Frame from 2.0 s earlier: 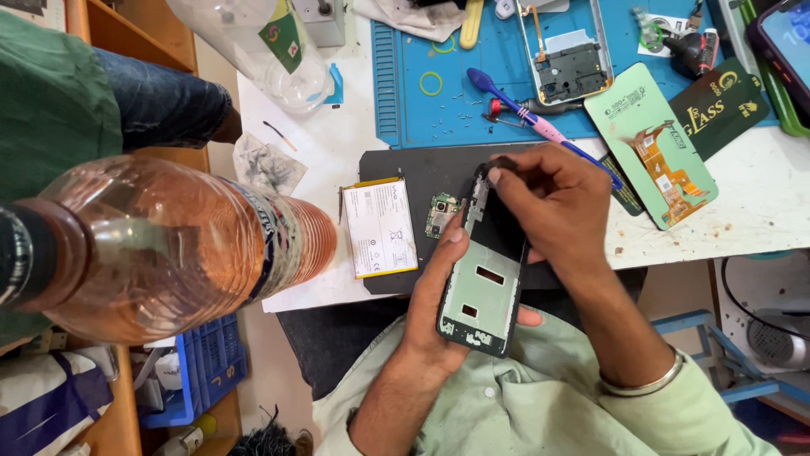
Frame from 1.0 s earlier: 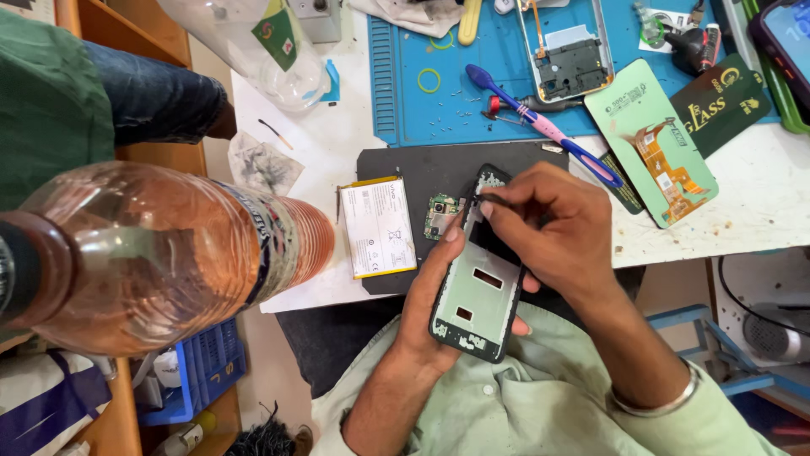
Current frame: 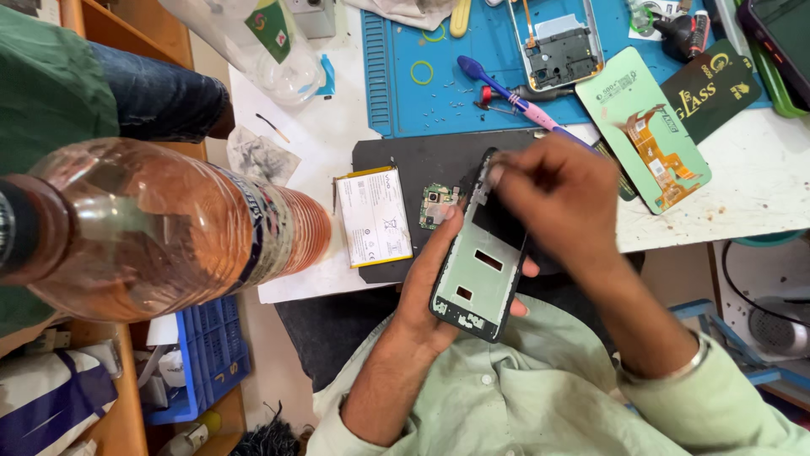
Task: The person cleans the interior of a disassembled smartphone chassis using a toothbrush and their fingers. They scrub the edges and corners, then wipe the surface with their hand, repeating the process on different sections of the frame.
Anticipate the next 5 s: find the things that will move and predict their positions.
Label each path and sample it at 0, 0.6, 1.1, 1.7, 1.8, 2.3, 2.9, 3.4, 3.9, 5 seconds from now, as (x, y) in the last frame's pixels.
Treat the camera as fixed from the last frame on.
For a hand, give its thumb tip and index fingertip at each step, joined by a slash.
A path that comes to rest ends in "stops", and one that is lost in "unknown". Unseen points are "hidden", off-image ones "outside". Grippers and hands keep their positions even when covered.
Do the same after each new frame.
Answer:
small thin metal scraper blade: hidden hidden hidden (477, 244) (493, 204) (494, 206) (488, 217) (483, 226) (475, 246) (472, 254)
left hand: (448, 210)/(504, 214) (443, 206)/(496, 204) (445, 212)/(487, 210) (447, 212)/(482, 195) (450, 215)/(494, 197) (448, 216)/(492, 193) (454, 214)/(490, 184) (454, 218)/(486, 188) (454, 212)/(486, 182) (448, 215)/(478, 180)
right hand: (497, 169)/(510, 173) (477, 215)/(486, 211) (487, 216)/(488, 216) (472, 249)/(479, 242) (492, 212)/(500, 211) (486, 209)/(498, 211) (488, 227)/(503, 231) (483, 227)/(491, 226) (474, 249)/(484, 243) (471, 256)/(475, 250)

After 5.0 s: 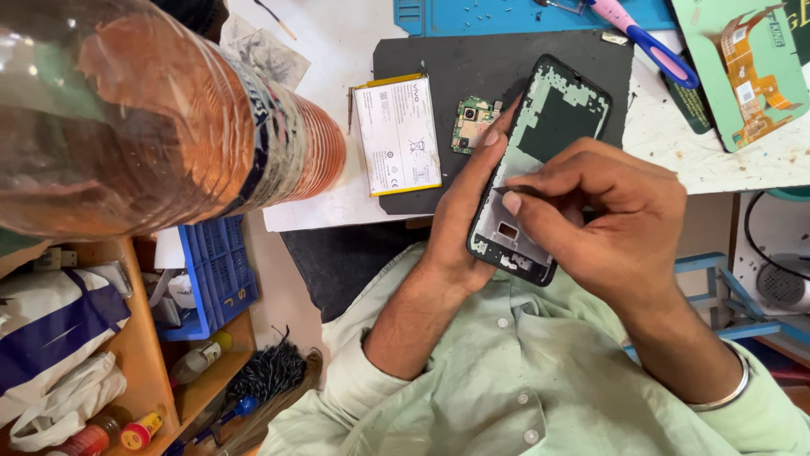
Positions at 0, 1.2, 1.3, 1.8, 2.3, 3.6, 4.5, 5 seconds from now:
small thin metal scraper blade: (520, 190) (521, 182) (504, 228) (515, 199) (502, 230) (493, 246) hidden hidden
right hand: (518, 192)/(525, 185) (510, 198)/(522, 195) (502, 231)/(508, 219) (515, 205)/(523, 195) (499, 231)/(512, 225) (492, 248)/(501, 239) (514, 197)/(530, 195) (509, 211)/(521, 217)

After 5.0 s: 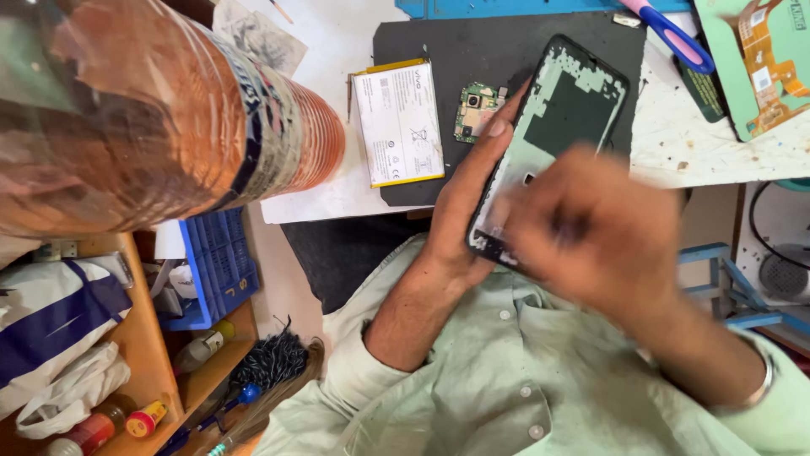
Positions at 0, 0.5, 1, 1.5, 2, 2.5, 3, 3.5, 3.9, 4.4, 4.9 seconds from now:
black and silver smartphone chassis: (547, 161) (546, 160) (547, 160) (559, 163) (559, 168) (576, 162) (576, 164) (575, 164) (572, 168) (567, 175) (559, 176)
left hand: (498, 128)/(539, 85) (498, 131)/(534, 88) (499, 132)/(536, 91) (502, 132)/(550, 93) (513, 127)/(566, 92) (527, 135)/(560, 81) (532, 139)/(557, 80) (531, 133)/(559, 78) (525, 133)/(562, 81) (525, 136)/(575, 95) (516, 132)/(557, 90)
right hand: (513, 204)/(525, 210) (517, 189)/(531, 198) (527, 168)/(551, 174) (541, 151)/(554, 140) (575, 105)/(591, 95) (593, 27)/(611, 34) (598, 34)/(614, 42) (590, 35)/(601, 31) (590, 59)/(608, 48) (588, 98)/(609, 97) (538, 175)/(567, 177)

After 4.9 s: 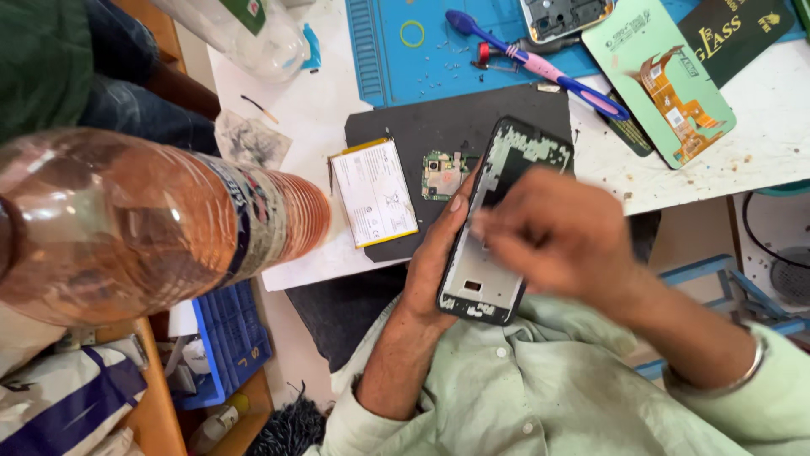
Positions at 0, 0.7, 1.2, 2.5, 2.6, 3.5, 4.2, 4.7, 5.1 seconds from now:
small thin metal scraper blade: hidden hidden (495, 198) hidden hidden (472, 297) hidden hidden hidden
right hand: (482, 227)/(505, 227) (482, 207)/(499, 214) (491, 200)/(511, 201) (479, 237)/(503, 246) (473, 279)/(487, 290) (463, 300)/(468, 289) (464, 277)/(467, 267) (482, 195)/(501, 187) (492, 186)/(507, 178)

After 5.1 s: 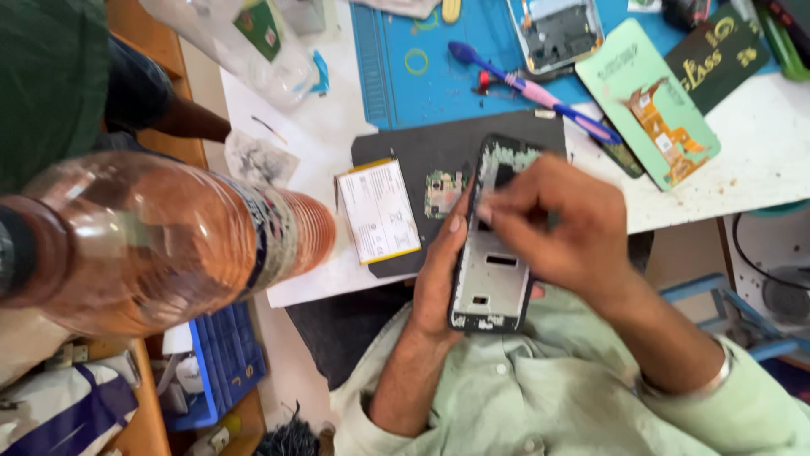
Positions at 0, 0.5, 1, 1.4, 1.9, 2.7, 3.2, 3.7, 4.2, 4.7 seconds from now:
black and silver smartphone chassis: (500, 236) (506, 239) (468, 176) (403, 130) (401, 118) (451, 154) (375, 87) (448, 223) (455, 222) (426, 214)
small thin metal scraper blade: hidden hidden hidden (546, 250) hidden hidden (618, 306) (532, 221) hidden hidden
left hand: (455, 218)/(489, 174) (445, 232)/(484, 166) (400, 174)/(439, 101) (342, 144)/(407, 88) (424, 147)/(413, 101) (421, 143)/(466, 111) (390, 135)/(323, 47) (317, 199)/(404, 114) (346, 200)/(406, 120) (309, 204)/(375, 123)
right hand: (489, 211)/(503, 204) (641, 99)/(671, 76) (496, 194)/(506, 174) (505, 256)/(520, 240) (449, 284)/(418, 269) (371, 411)/(363, 267) (561, 365)/(552, 330) (516, 249)/(496, 224) (496, 228)/(477, 229) (637, 113)/(634, 97)

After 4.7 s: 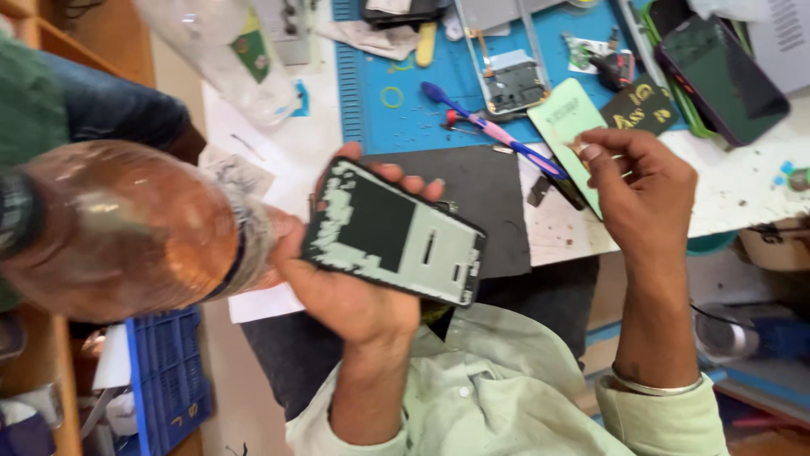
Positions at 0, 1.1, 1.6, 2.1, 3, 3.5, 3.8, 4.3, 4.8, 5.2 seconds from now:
black and silver smartphone chassis: (395, 234) (419, 246) (408, 255) (413, 256) (450, 276) (423, 270) (442, 272) (554, 227) (569, 214) (571, 204)
left hand: (283, 221)/(349, 149) (307, 205)/(375, 164) (297, 223)/(380, 172) (276, 208)/(400, 175) (326, 198)/(433, 166) (330, 218)/(423, 170) (359, 204)/(448, 166) (386, 179)/(438, 151) (475, 353)/(480, 246) (490, 370)/(482, 238)
right hand: (583, 152)/(580, 138) (601, 223)/(601, 224) (559, 175)/(557, 147) (554, 187)/(561, 174) (563, 195)/(557, 182) (578, 194)/(572, 185) (558, 260)/(541, 260) (530, 306)/(518, 291) (547, 272)/(544, 243) (573, 277)/(575, 239)

